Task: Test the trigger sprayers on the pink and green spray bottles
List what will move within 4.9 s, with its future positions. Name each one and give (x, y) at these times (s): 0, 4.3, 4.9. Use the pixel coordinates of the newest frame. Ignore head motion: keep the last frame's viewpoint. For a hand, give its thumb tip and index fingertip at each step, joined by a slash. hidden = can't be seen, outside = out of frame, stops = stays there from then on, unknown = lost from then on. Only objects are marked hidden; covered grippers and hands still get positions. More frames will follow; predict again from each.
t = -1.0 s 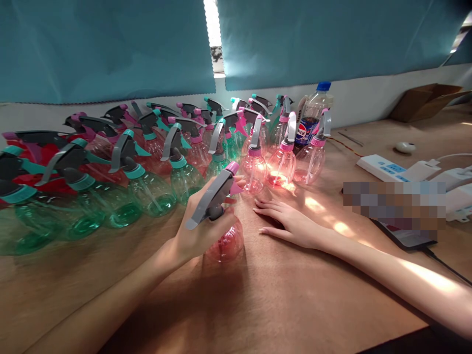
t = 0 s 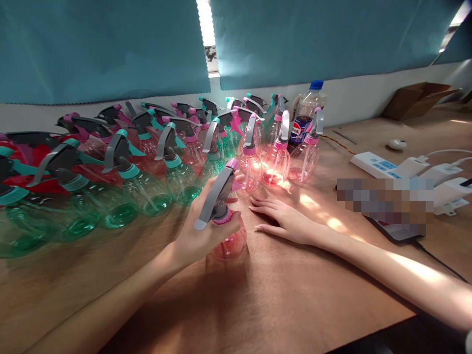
left hand: (238, 212)/(240, 174) (236, 214)/(240, 185) (239, 214)/(247, 184)

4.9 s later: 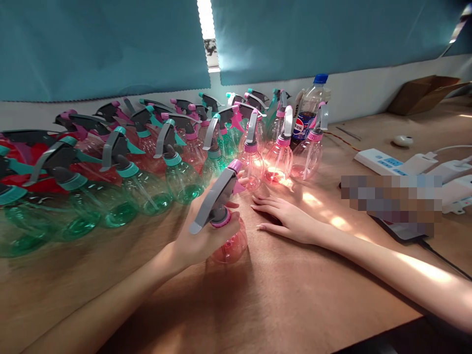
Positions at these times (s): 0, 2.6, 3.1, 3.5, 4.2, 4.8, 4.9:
pink spray bottle with grey trigger head: (225, 224) hidden (224, 221) (258, 214) (365, 183) (335, 148) (335, 148)
right hand: (258, 229)/(249, 209) (259, 228)/(250, 209) (261, 230)/(250, 214) (288, 248)/(278, 206) (361, 195)/(363, 169) (332, 156)/(336, 139) (332, 156)/(334, 142)

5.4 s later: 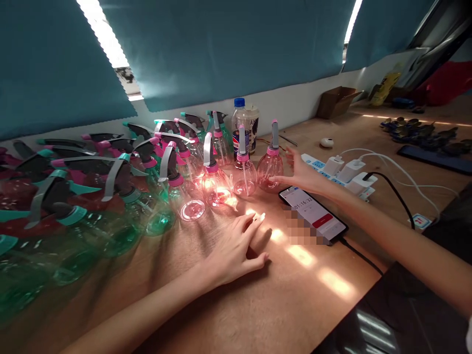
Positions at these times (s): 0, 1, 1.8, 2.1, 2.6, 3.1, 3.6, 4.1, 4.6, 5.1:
green spray bottle with grey trigger head: outside outside outside outside outside (127, 302) (165, 275) (147, 293) (144, 295) (143, 292)
left hand: (266, 258)/(263, 221) outside outside outside outside unknown
right hand: (270, 180)/(281, 149) outside outside outside outside outside/(98, 305) (170, 338)/(152, 264) (207, 258)/(201, 229) (207, 262)/(202, 242) (212, 259)/(203, 240)

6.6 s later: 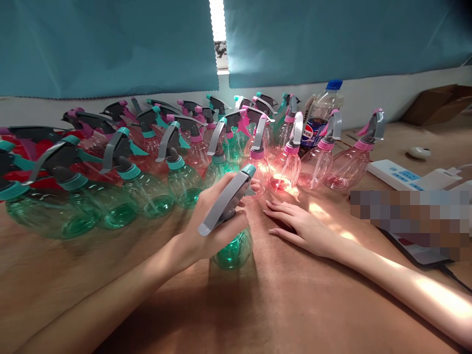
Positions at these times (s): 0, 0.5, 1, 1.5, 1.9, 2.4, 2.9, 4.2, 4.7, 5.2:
left hand: (249, 211)/(255, 193) (245, 209)/(251, 198) (244, 210)/(241, 204) (242, 211)/(248, 206) (242, 208)/(249, 200) (248, 207)/(255, 191) (244, 214)/(251, 190) (244, 214)/(250, 192) (244, 213)/(247, 197) (249, 212)/(261, 186)

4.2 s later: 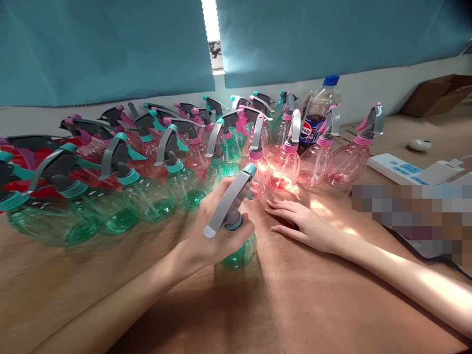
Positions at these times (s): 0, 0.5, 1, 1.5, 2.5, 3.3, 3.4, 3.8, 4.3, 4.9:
left hand: (245, 215)/(250, 192) (245, 214)/(247, 198) (250, 213)/(261, 186) (249, 213)/(262, 189) (248, 213)/(255, 192) (247, 213)/(262, 195) (247, 214)/(261, 199) (245, 213)/(254, 208) (248, 211)/(258, 198) (251, 209)/(251, 197)

